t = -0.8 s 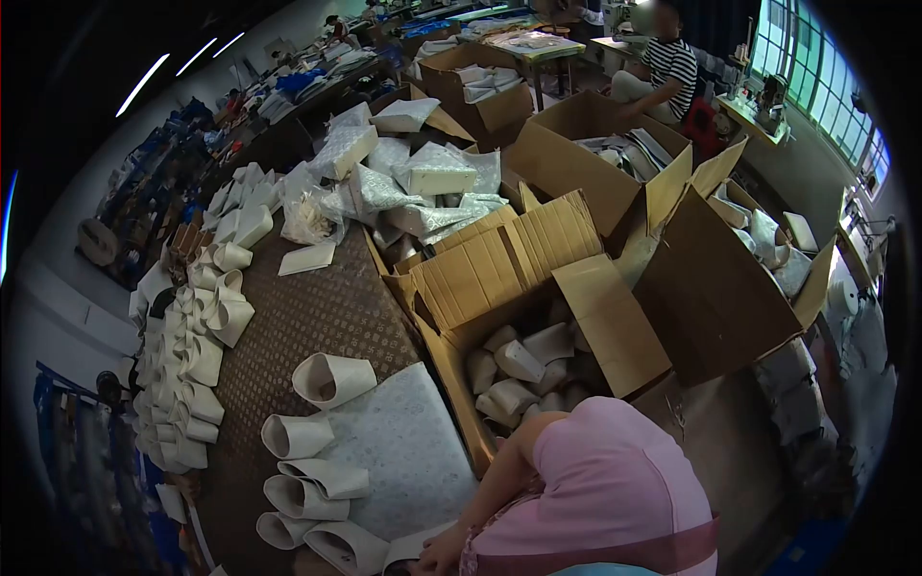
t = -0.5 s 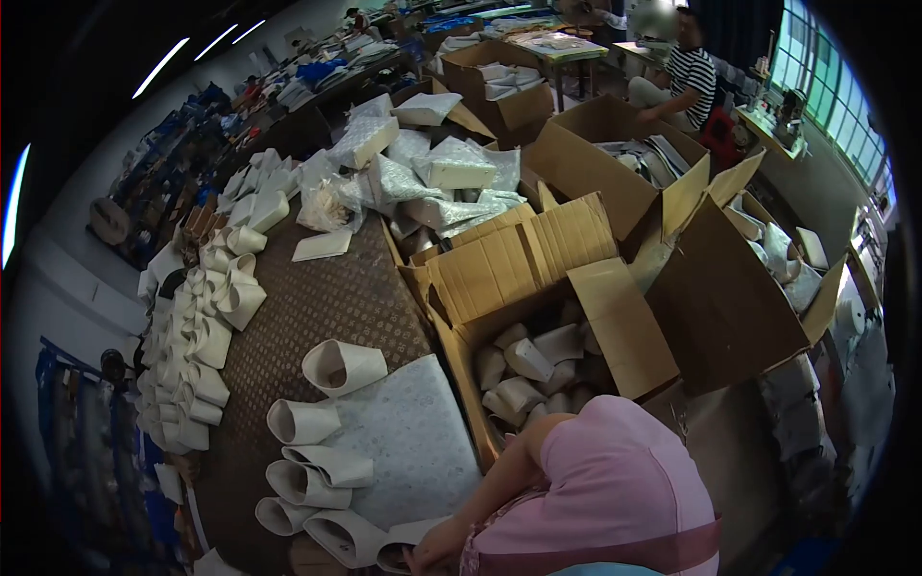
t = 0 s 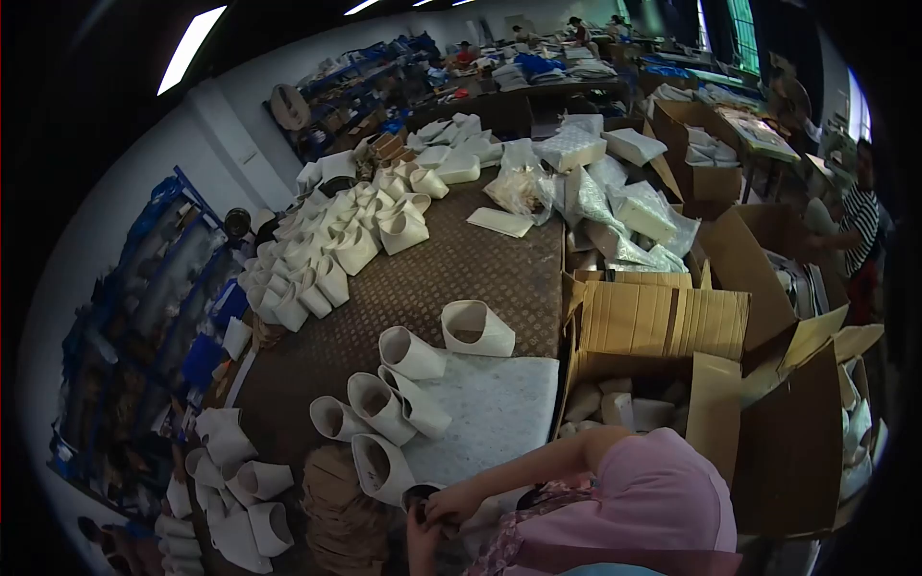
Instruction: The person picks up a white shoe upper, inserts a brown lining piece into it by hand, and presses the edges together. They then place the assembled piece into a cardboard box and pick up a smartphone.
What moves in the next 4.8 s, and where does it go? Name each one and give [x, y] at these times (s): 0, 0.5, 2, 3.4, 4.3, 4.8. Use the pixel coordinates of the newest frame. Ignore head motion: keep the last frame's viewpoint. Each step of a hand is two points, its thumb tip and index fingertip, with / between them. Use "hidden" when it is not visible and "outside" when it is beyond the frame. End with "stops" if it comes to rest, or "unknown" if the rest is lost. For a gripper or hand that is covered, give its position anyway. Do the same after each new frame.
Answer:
left hand: [439, 520]/[419, 498] [431, 524]/[413, 507] [443, 525]/[441, 521] [446, 535]/[444, 524] [447, 530]/[442, 529] [445, 538]/[440, 531]
right hand: [452, 525]/[432, 527] [460, 521]/[451, 520] [450, 514]/[444, 519] [461, 518]/[455, 508] [460, 522]/[452, 514] [459, 494]/[449, 482]

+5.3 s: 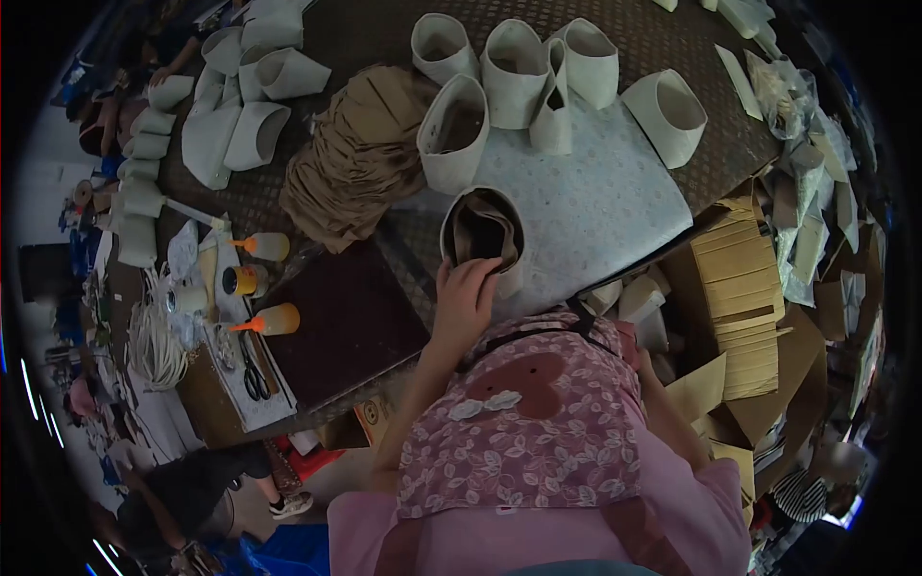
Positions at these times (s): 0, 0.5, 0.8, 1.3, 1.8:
white shoe upper with brown lining: [483, 238] [463, 237] [466, 239] [451, 240] hidden
left hand: [494, 280]/[497, 263] [491, 289]/[486, 272] [497, 289]/[490, 268] [485, 260]/[474, 229] [383, 261]/[430, 218]
right hand: [622, 341]/[619, 334] [649, 330]/[649, 321] [635, 280]/[636, 266] [677, 212]/[682, 192] [605, 258]/[592, 216]

